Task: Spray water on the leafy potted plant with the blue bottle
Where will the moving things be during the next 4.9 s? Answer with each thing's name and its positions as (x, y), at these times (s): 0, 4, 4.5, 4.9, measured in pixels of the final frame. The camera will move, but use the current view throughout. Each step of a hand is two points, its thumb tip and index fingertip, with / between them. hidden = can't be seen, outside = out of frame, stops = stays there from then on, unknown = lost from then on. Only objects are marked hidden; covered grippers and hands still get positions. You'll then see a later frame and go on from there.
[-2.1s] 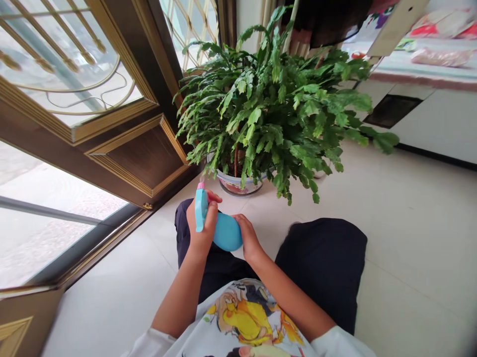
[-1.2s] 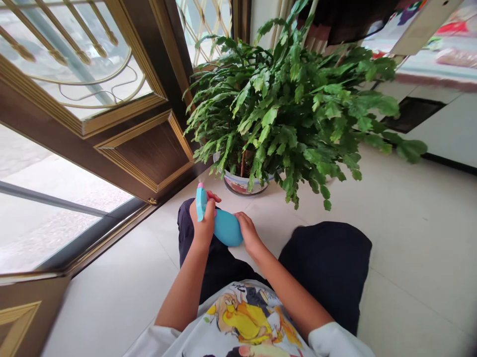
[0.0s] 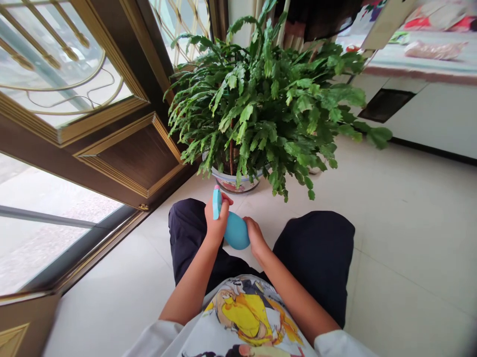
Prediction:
blue spray bottle: (233, 227) (160, 55) (129, 45) (150, 32)
left hand: (227, 201)/(231, 203) (175, 110)/(204, 111) (158, 101)/(184, 105) (167, 74)/(195, 89)
right hand: (244, 215)/(246, 226) outside outside outside

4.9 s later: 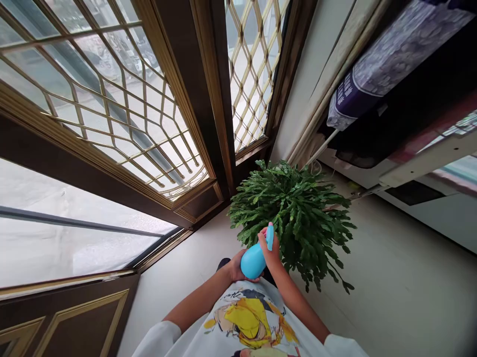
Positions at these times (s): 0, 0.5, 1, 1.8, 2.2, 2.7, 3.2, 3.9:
blue spray bottle: (255, 258) (253, 242) (240, 226) (222, 230) (228, 232) (246, 234) (262, 236) (266, 213)
left hand: (252, 248)/(262, 259) (250, 236)/(260, 245) (237, 224)/(247, 233) (223, 228)/(227, 233) (227, 230)/(234, 237) (240, 229)/(248, 237) (254, 231)/(259, 238) (256, 215)/(259, 218)
right hand: (261, 232)/(261, 235) (258, 218)/(258, 220) (242, 203)/(243, 206) (222, 211)/(223, 212) (231, 214)/(232, 215) (252, 213)/(253, 216) (269, 214)/(269, 217) (270, 190)/(269, 194)

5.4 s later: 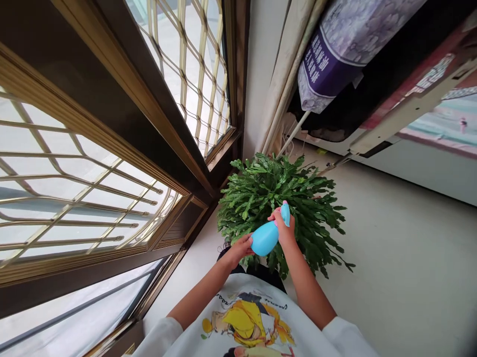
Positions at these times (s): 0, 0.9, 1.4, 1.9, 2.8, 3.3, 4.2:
blue spray bottle: (268, 235) (329, 285) (367, 306) (424, 319) (412, 291) (400, 271) (372, 258)
left hand: (253, 238)/(257, 234) (312, 285)/(304, 272) (346, 294)/(342, 296) (369, 283)/(365, 279) (387, 268)/(395, 279) (371, 251)/(381, 264) (357, 247)/(364, 253)
right hand: (274, 209)/(273, 214) (346, 260)/(339, 259) (392, 283)/(382, 284) (409, 291)/(405, 291) (394, 264)/(395, 265) (393, 249)/(390, 249) (363, 237)/(359, 238)

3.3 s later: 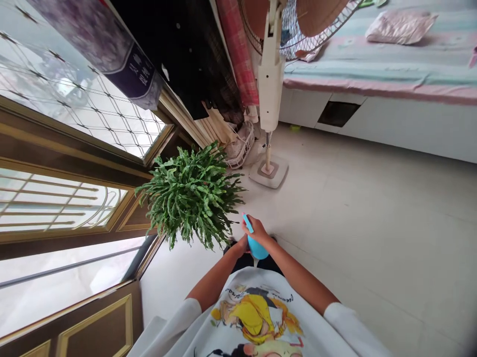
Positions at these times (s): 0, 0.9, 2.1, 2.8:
blue spray bottle: (256, 244) (244, 234) (237, 217) (236, 217)
left hand: (251, 228)/(256, 239) (241, 225)/(247, 230) (234, 214)/(239, 216) (233, 214)/(238, 215)
right hand: (243, 225)/(243, 225) (233, 215)/(232, 216) (227, 203)/(227, 202) (227, 203)/(227, 202)

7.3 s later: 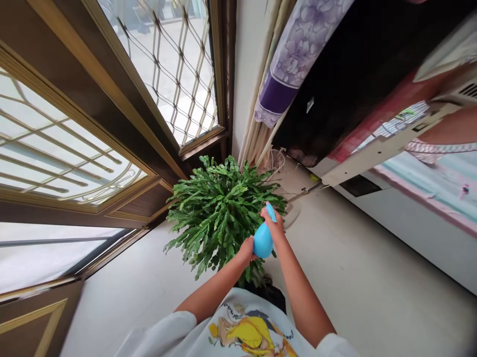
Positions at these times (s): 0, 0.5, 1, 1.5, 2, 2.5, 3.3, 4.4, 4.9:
blue spray bottle: (264, 236) (259, 225) (275, 230) (319, 228) (306, 226) (302, 219) (305, 211) (295, 236) (284, 238)
right hand: (263, 209)/(263, 207) (258, 199)/(258, 195) (284, 207)/(283, 201) (316, 210)/(314, 211) (300, 210)/(299, 211) (293, 206)/(292, 207) (304, 207)/(302, 201) (301, 210)/(296, 210) unknown

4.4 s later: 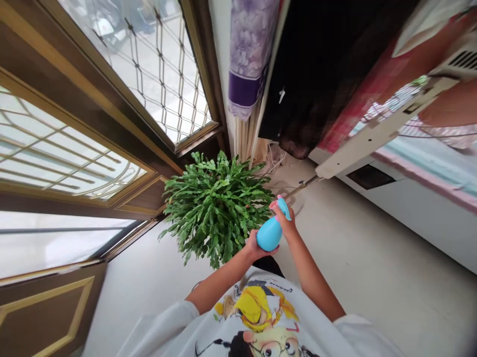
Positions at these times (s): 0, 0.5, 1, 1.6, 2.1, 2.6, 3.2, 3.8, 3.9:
blue spray bottle: (271, 230) (265, 232) (257, 235) (273, 239) (280, 244) (263, 249) (246, 250) (244, 273) (251, 283)
left hand: (259, 230)/(271, 234) (251, 233)/(262, 234) unknown

